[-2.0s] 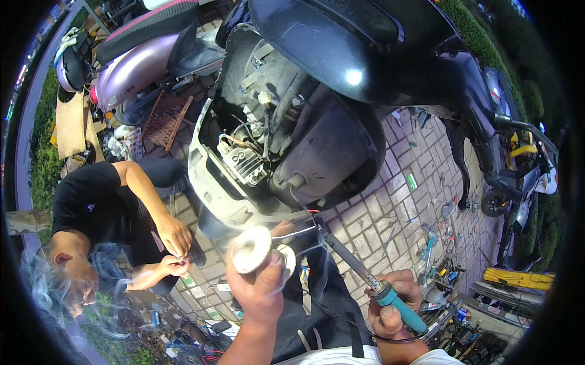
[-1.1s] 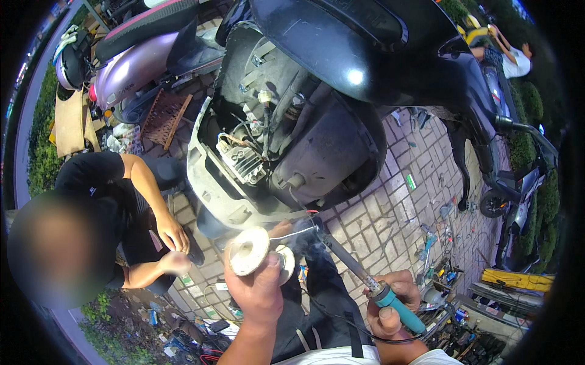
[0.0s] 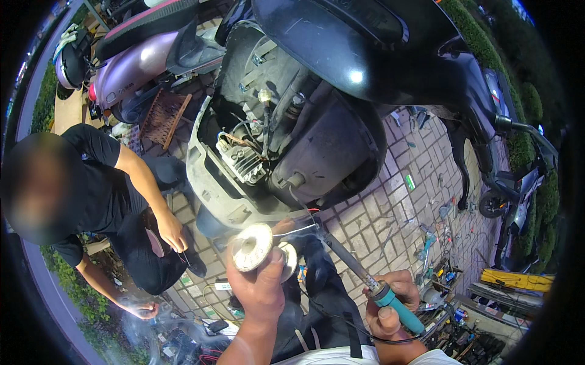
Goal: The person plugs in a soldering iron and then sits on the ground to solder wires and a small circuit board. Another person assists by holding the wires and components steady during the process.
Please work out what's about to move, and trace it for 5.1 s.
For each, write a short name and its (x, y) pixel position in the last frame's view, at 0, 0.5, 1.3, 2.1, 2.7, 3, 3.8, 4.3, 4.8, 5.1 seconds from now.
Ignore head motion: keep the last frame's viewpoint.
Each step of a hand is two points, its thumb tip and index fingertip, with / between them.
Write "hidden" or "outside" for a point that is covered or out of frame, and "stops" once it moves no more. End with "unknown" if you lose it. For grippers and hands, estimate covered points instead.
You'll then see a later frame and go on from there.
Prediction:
teal-handled soldering iron: (373, 284) (372, 285) (352, 294) (344, 345) (327, 319) (313, 331) (309, 324) (320, 336) (299, 346) (292, 349)
white spool of solder wire: (260, 250) (258, 253) (204, 285) (202, 320) (262, 320) (245, 322) (215, 353) (199, 342) (192, 342) (189, 345)
left hand: (276, 254)/(263, 230) (273, 257)/(261, 231) (200, 282)/(199, 272) (202, 325)/(198, 309) (266, 321)/(263, 311) (248, 323)/(248, 313) (229, 358)/(223, 341) (208, 347)/(193, 322) (201, 339)/(188, 323) (199, 341)/(189, 326)
right hand: (380, 314)/(396, 284) (381, 315)/(396, 284) (388, 333)/(363, 274) outside/(357, 332) (352, 357)/(348, 303) outside/(331, 319) outside/(336, 311) (333, 360)/(341, 327) outside/(318, 340) outside/(311, 347)

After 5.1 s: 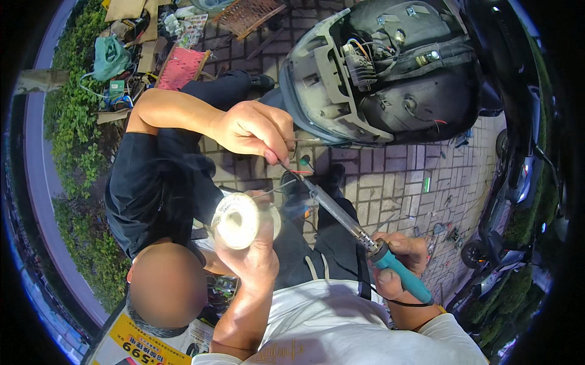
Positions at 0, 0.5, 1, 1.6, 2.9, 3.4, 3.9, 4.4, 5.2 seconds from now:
teal-handled soldering iron: (372, 246) (372, 250) (372, 255) (371, 254) (377, 248) (376, 250) (374, 252) (374, 253) (403, 255)
white spool of solder wire: (242, 221) (245, 223) (247, 229) (245, 227) (261, 228) (261, 228) (259, 231) (257, 233) (268, 259)
left hand: (267, 216)/(250, 196) (272, 221)/(251, 199) (272, 224)/(259, 208) (271, 222)/(259, 207) (294, 223)/(269, 205) (293, 225)/(267, 207) (292, 227)/(267, 207) (290, 230)/(266, 211) (275, 267)/(276, 241)
right hand: (377, 279)/(395, 245) (376, 281)/(394, 248) (378, 288)/(396, 254) (377, 287)/(394, 253) (383, 283)/(401, 247) (382, 284)/(398, 249) (382, 286)/(398, 252) (381, 287)/(397, 252) (391, 302)/(423, 265)

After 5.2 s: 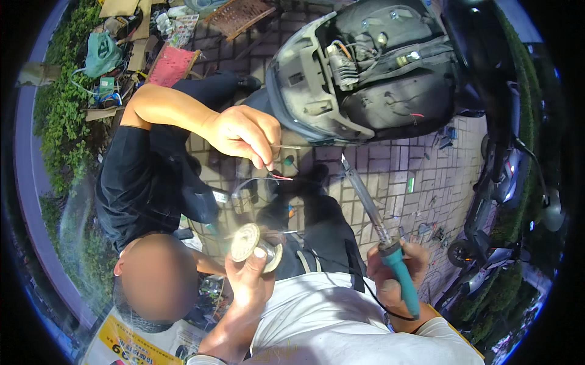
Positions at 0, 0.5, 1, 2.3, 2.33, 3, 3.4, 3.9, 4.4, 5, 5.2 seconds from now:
teal-handled soldering iron: (386, 241) (393, 244) (446, 231) (325, 348) (321, 347) (400, 297) (430, 258) (427, 243) (426, 247) (412, 253) (409, 263)
white spool of solder wire: (253, 246) (302, 270) (351, 301) (329, 330) (328, 328) (401, 250) (431, 209) (428, 198) (428, 204) (416, 214) (412, 228)
left hand: (260, 253)/(260, 230) (299, 272)/(302, 257) (353, 307)/(348, 288) (338, 363)/(310, 333) (336, 361)/(310, 332) (266, 304)/(265, 305) (255, 290)/(254, 291) (250, 280)/(248, 279) (254, 280)/(249, 280) (240, 286)/(240, 286) (239, 304)/(238, 301)
right hand: (376, 288)/(406, 249) (403, 267)/(389, 268) (442, 256)/(444, 251) (362, 346)/(316, 345) (360, 349)/(317, 342) (387, 295)/(406, 288) (412, 259)/(437, 241) (412, 244)/(432, 228) (411, 245)/(428, 228) (399, 252)/(413, 237) (395, 262)/(412, 249)

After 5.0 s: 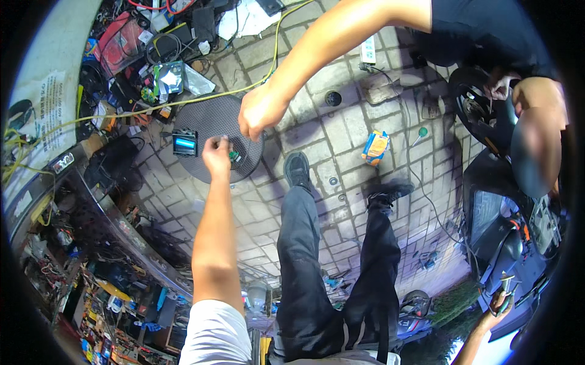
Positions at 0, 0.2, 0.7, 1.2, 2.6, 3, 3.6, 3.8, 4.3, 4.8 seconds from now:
teal-handled soldering iron: (505, 303) (499, 310) (517, 322) hidden hidden hidden hidden hidden hidden hidden
white spool of solder wire: (505, 284) (497, 290) (508, 317) hidden (544, 175) (561, 194) stops
left hand: (228, 138)/(225, 138) (244, 169)/(241, 159) unknown

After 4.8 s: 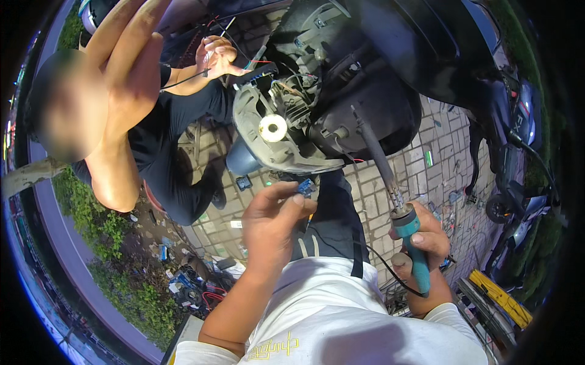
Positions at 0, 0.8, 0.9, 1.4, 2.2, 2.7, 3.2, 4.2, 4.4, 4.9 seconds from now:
teal-handled soldering iron: (400, 210) (384, 200) (378, 205) (385, 213) (398, 228) (382, 238) (358, 222) (357, 187) (356, 178) (349, 175)
white spool of solder wire: (272, 129) (272, 129) (272, 129) (272, 129) (272, 129) (272, 129) (254, 169) (260, 187) (263, 187) (264, 180)
small blue circuit board: (305, 187) (354, 240) (352, 242) (326, 228) (298, 159) stops
left hand: (299, 198)/(294, 185) (333, 242)/(337, 218) (331, 244)/(336, 220) (314, 226)/(318, 210) (292, 159)/(287, 158) (277, 146)/(253, 120) (256, 175)/(256, 160) (282, 190)/(276, 184) (289, 186)/(279, 178) (284, 180)/(280, 168)
right hand: (390, 268)/(413, 238) (366, 250)/(379, 243) (362, 251)/(376, 244) (358, 260)/(378, 253) (383, 265)/(375, 244) (364, 286)/(383, 267) (369, 250)/(373, 214) (365, 216)/(367, 179) (366, 201)/(364, 170) (355, 196)/(360, 166)

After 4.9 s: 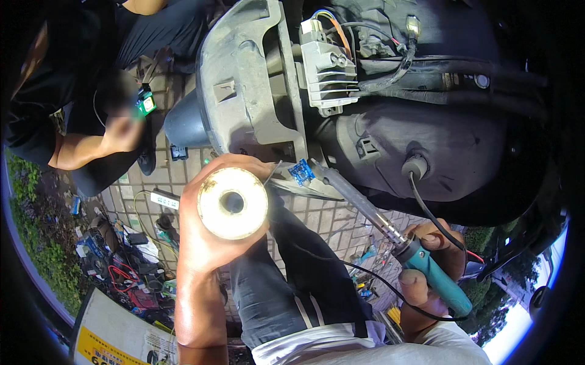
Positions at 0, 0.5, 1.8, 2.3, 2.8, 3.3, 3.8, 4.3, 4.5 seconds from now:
teal-handled soldering iron: (400, 243) (399, 247) (390, 243) (389, 243) (393, 248) (383, 259) (379, 258) (378, 256) (376, 252)
white spool of solder wire: (232, 203) (239, 177) (252, 181) (251, 180) (244, 182) (242, 183) (243, 180) (243, 177) (244, 176)
left hand: (264, 203)/(264, 177) (267, 202)/(257, 170) (266, 203)/(266, 172) (264, 203)/(265, 172) (258, 205)/(258, 169) (267, 206)/(255, 166) (255, 208)/(255, 155) stops
right hand: (404, 283)/(424, 235) (401, 283)/(423, 235) (397, 278)/(416, 230) (389, 278)/(417, 229) (386, 278)/(423, 235) (387, 295)/(411, 253) (374, 292)/(410, 247) (373, 289)/(409, 244) (371, 285)/(408, 241)

